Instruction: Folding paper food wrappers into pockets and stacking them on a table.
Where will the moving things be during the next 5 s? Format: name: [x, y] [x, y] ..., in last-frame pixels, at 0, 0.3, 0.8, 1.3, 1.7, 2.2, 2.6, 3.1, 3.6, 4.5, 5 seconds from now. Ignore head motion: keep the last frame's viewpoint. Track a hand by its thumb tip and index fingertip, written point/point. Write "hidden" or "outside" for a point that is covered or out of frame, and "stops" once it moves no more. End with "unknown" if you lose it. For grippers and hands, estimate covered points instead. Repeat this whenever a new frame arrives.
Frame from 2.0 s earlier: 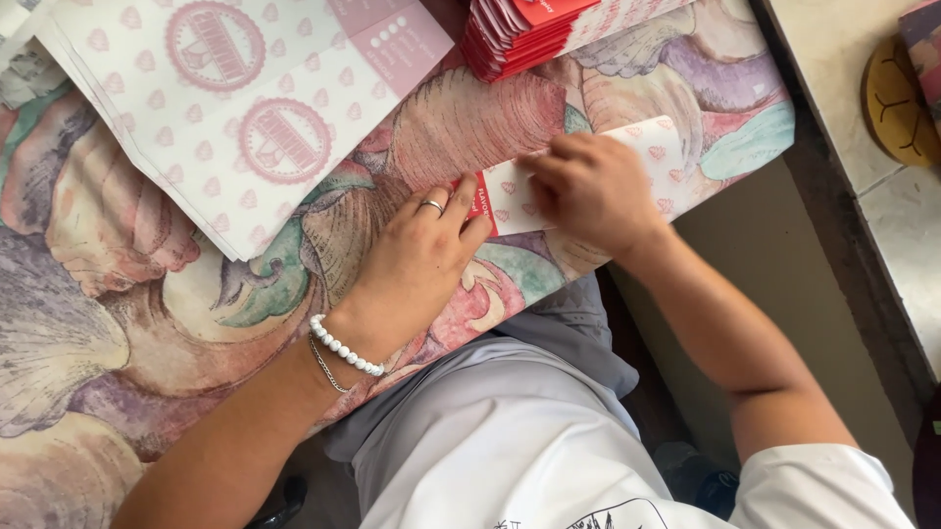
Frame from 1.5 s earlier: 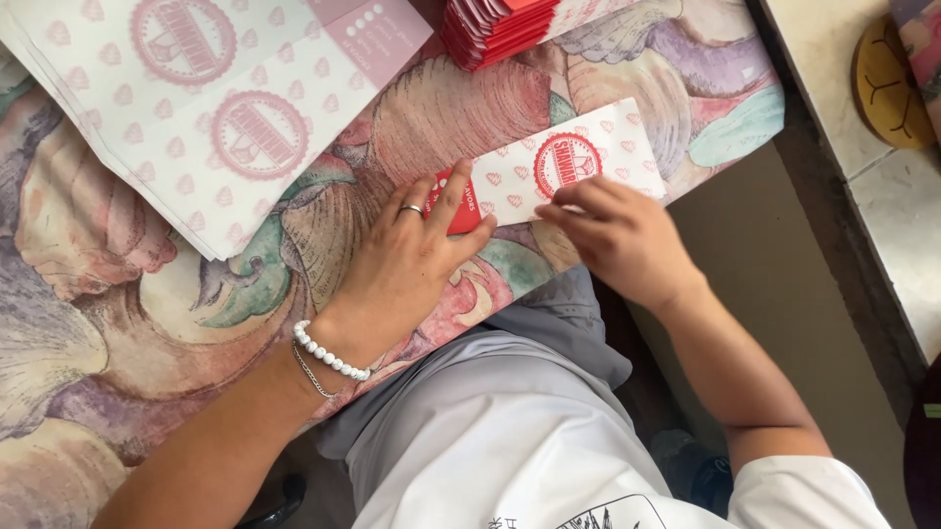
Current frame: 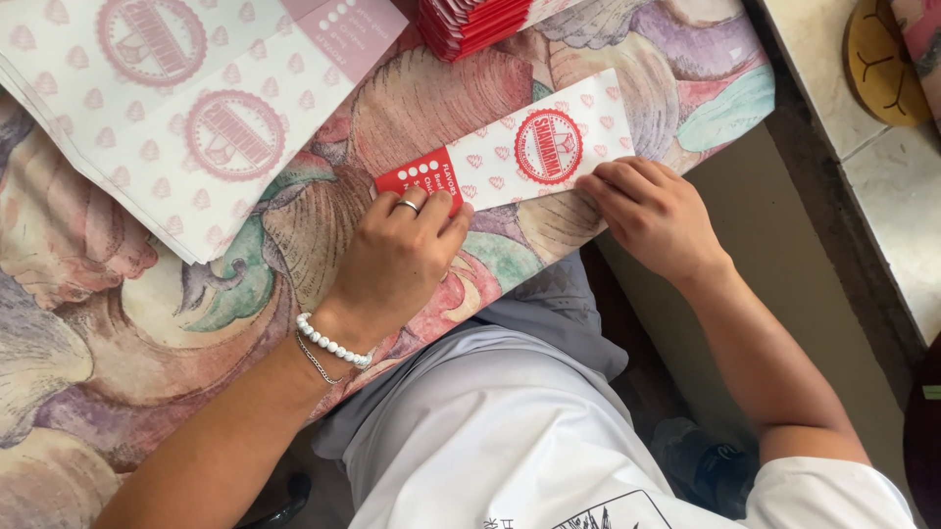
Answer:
red and white shawarma wrapper: [518, 153] [517, 150] [515, 152] [517, 150] [512, 152] [509, 145] [519, 159] [515, 155] [506, 158] outside outside
left hand: [452, 225]/[466, 213] [448, 231]/[479, 210] [445, 228]/[481, 211] [448, 210]/[457, 208] [454, 207]/[455, 204] [448, 211]/[485, 184] [449, 226]/[508, 193] [432, 217]/[479, 193] [404, 221]/[427, 217] outside [402, 79]/[326, 30]
right hand: [596, 191]/[586, 183] [611, 188]/[594, 180] [608, 185]/[603, 180] [588, 185]/[575, 184] [608, 180]/[591, 181] [527, 158]/[500, 132] [608, 71]/[590, 77] [621, 180]/[596, 176] [513, 156]/[503, 131] [749, 44]/[727, 49] [717, 34]/[713, 28]

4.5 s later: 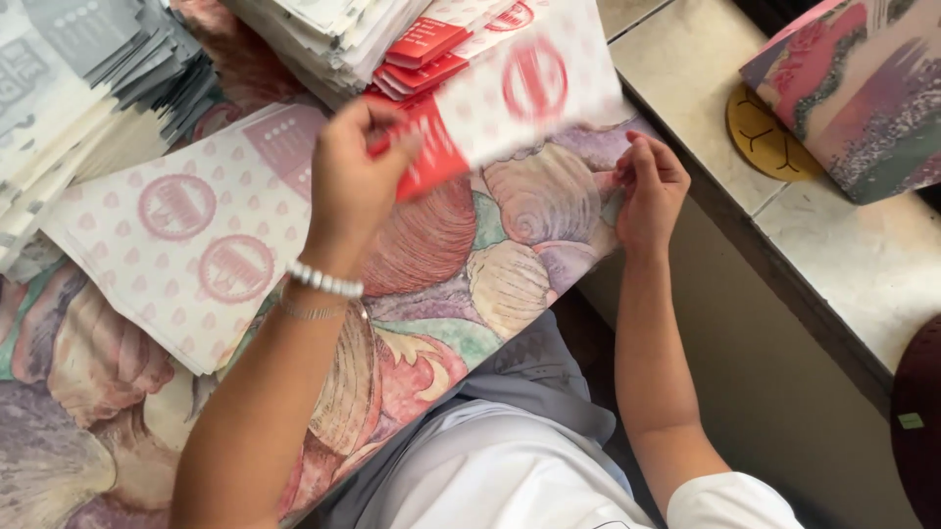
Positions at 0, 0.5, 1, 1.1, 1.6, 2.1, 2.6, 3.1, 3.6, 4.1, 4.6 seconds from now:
red and white shawarma wrapper: [497, 97] [475, 37] stops
pale pink printed wrapper sheet: [218, 231] [218, 231] [218, 231] [215, 230] [199, 240] [190, 242] [189, 242] [188, 241] [188, 239] [170, 240] [166, 250]
left hand: [416, 137]/[411, 126] [351, 216]/[294, 192] [235, 344]/[146, 298] [226, 342]/[140, 302] [182, 332]/[176, 338] [174, 329]/[172, 328] [178, 330]/[146, 331] [189, 337]/[157, 333] [184, 332]/[167, 338] [180, 331]/[167, 338] [184, 328]/[103, 305]
right hand: [638, 141]/[624, 146] [602, 143]/[598, 139] [259, 305]/[257, 298] [254, 282]/[250, 294] [242, 266]/[247, 277] [219, 320]/[216, 307] [220, 320]/[221, 303] [221, 317]/[226, 300] [216, 310]/[231, 290] [193, 351]/[188, 334] [188, 329]/[191, 322]

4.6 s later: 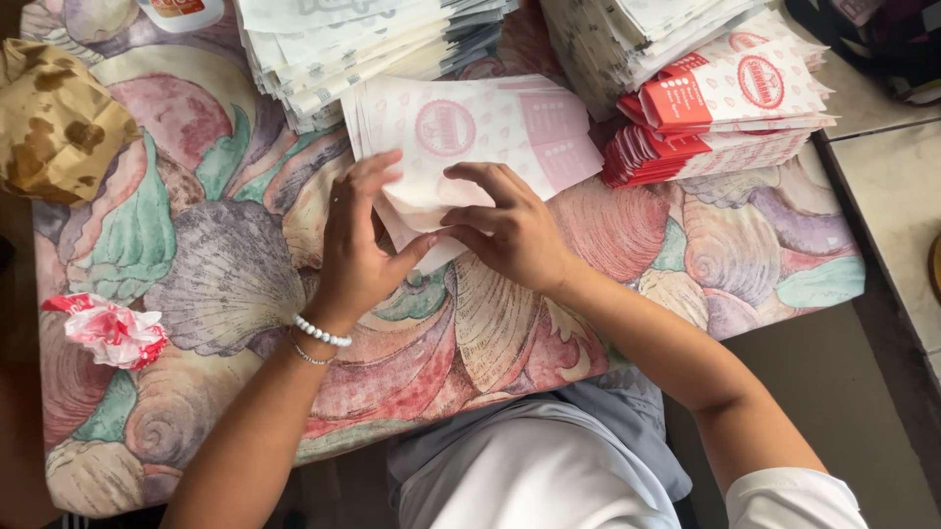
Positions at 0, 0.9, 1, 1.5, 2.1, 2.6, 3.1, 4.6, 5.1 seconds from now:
red and white shawarma wrapper: hidden [715, 79] [741, 86] [541, 310] [537, 310] [514, 310] [510, 347] [674, 267] [672, 275]
pale pink printed wrapper sheet: [470, 156] [535, 193] [543, 197] [582, 220] [579, 222] [548, 53] [492, 166] stops
left hand: [435, 224]/[404, 177] [456, 257]/[418, 188] [470, 274]/[440, 187] [530, 202]/[532, 205] [572, 246]/[557, 229] [448, 353]/[456, 326] [456, 402]/[465, 407] [601, 271]/[584, 244] [610, 263]/[606, 248]
right hand: [442, 226]/[447, 221] outside [894, 5]/[906, 5] [581, 315]/[565, 312] [565, 292]/[570, 267] [522, 125]/[517, 127] [590, 313]/[505, 206] [752, 289]/[841, 245] [748, 290]/[830, 251]

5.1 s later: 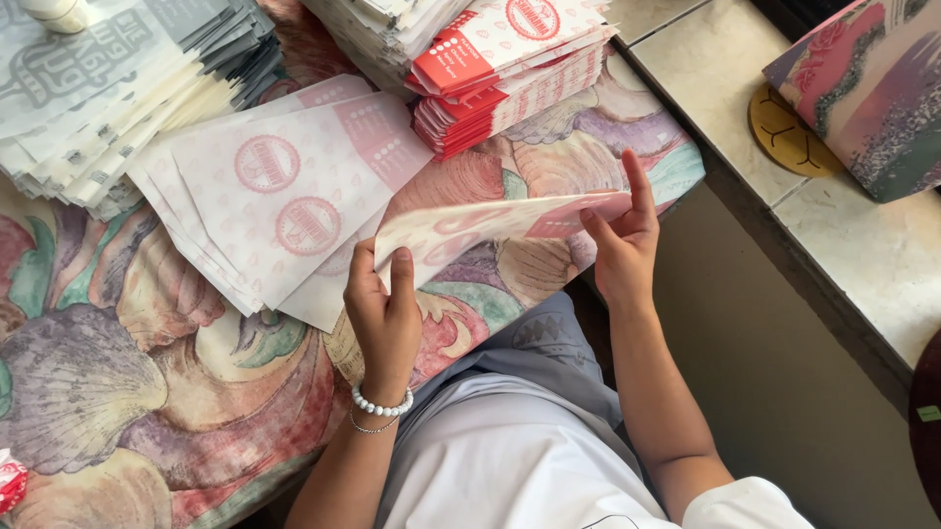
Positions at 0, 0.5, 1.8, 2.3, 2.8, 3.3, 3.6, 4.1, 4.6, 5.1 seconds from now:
red and white shawarma wrapper: [493, 228] [501, 217] [499, 289] stops
left hand: [401, 241]/[403, 227] [403, 240]/[402, 225] [405, 242]/[396, 216] [409, 228]/[416, 229] [404, 220]/[414, 227] [400, 221]/[408, 230] [397, 224]/[403, 234] [407, 229]/[408, 247] [383, 246]/[383, 262] [421, 259]/[439, 230]
right hand: [584, 214]/[637, 152] [584, 212]/[640, 147] [491, 214]/[492, 213] [478, 217]/[471, 215] [482, 214]/[475, 215] [476, 216]/[480, 218] [494, 220]/[481, 220] [491, 228]/[475, 234] [494, 227]/[454, 236] [506, 224]/[486, 236]

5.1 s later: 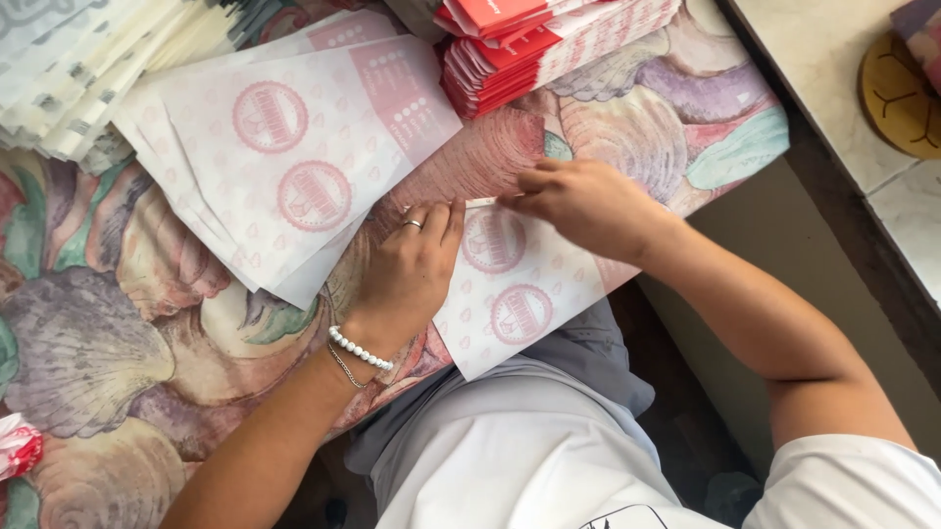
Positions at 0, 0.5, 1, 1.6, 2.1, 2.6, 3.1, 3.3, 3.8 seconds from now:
left hand: [439, 237]/[462, 204] [436, 239]/[461, 200] [445, 243]/[480, 208] [469, 237]/[502, 205] [500, 229]/[530, 197] [527, 226]/[548, 192] [534, 231]/[560, 194] [536, 234]/[562, 195] [550, 228]/[562, 194]
right hand: [539, 200]/[514, 212] [602, 194]/[570, 190] [602, 206]/[537, 199] [617, 203]/[605, 210] [615, 213]/[602, 206] [592, 221]/[566, 196] [620, 217]/[596, 183] [617, 219]/[588, 192] [614, 237]/[592, 201]

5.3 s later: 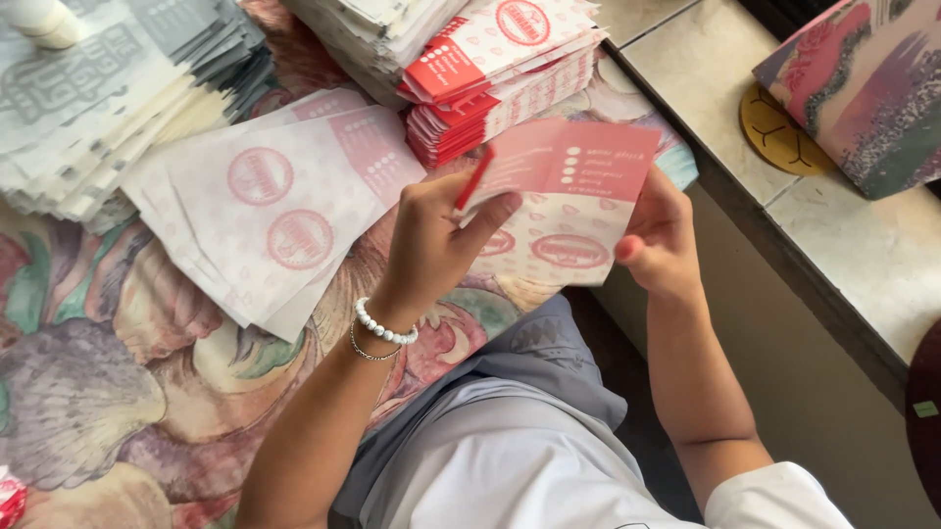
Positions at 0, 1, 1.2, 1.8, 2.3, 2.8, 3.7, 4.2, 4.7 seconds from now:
red and white shawarma wrapper: [553, 206] [512, 232] [504, 226] [501, 219] [522, 235] [521, 245] stops
left hand: [515, 198]/[493, 216] [430, 248]/[413, 218] [411, 244]/[406, 232] [401, 239]/[406, 237] [433, 298]/[441, 295] [437, 302]/[438, 299] [436, 300]/[438, 292] [432, 301]/[436, 288] [435, 306]/[442, 285]
right hand: [616, 251]/[610, 140] [510, 195]/[504, 190] [500, 195]/[488, 192] [485, 283]/[473, 268] [479, 318]/[463, 303] [472, 302]/[464, 294] [504, 289]/[497, 284] [521, 289]/[516, 282] [532, 282]/[525, 279]

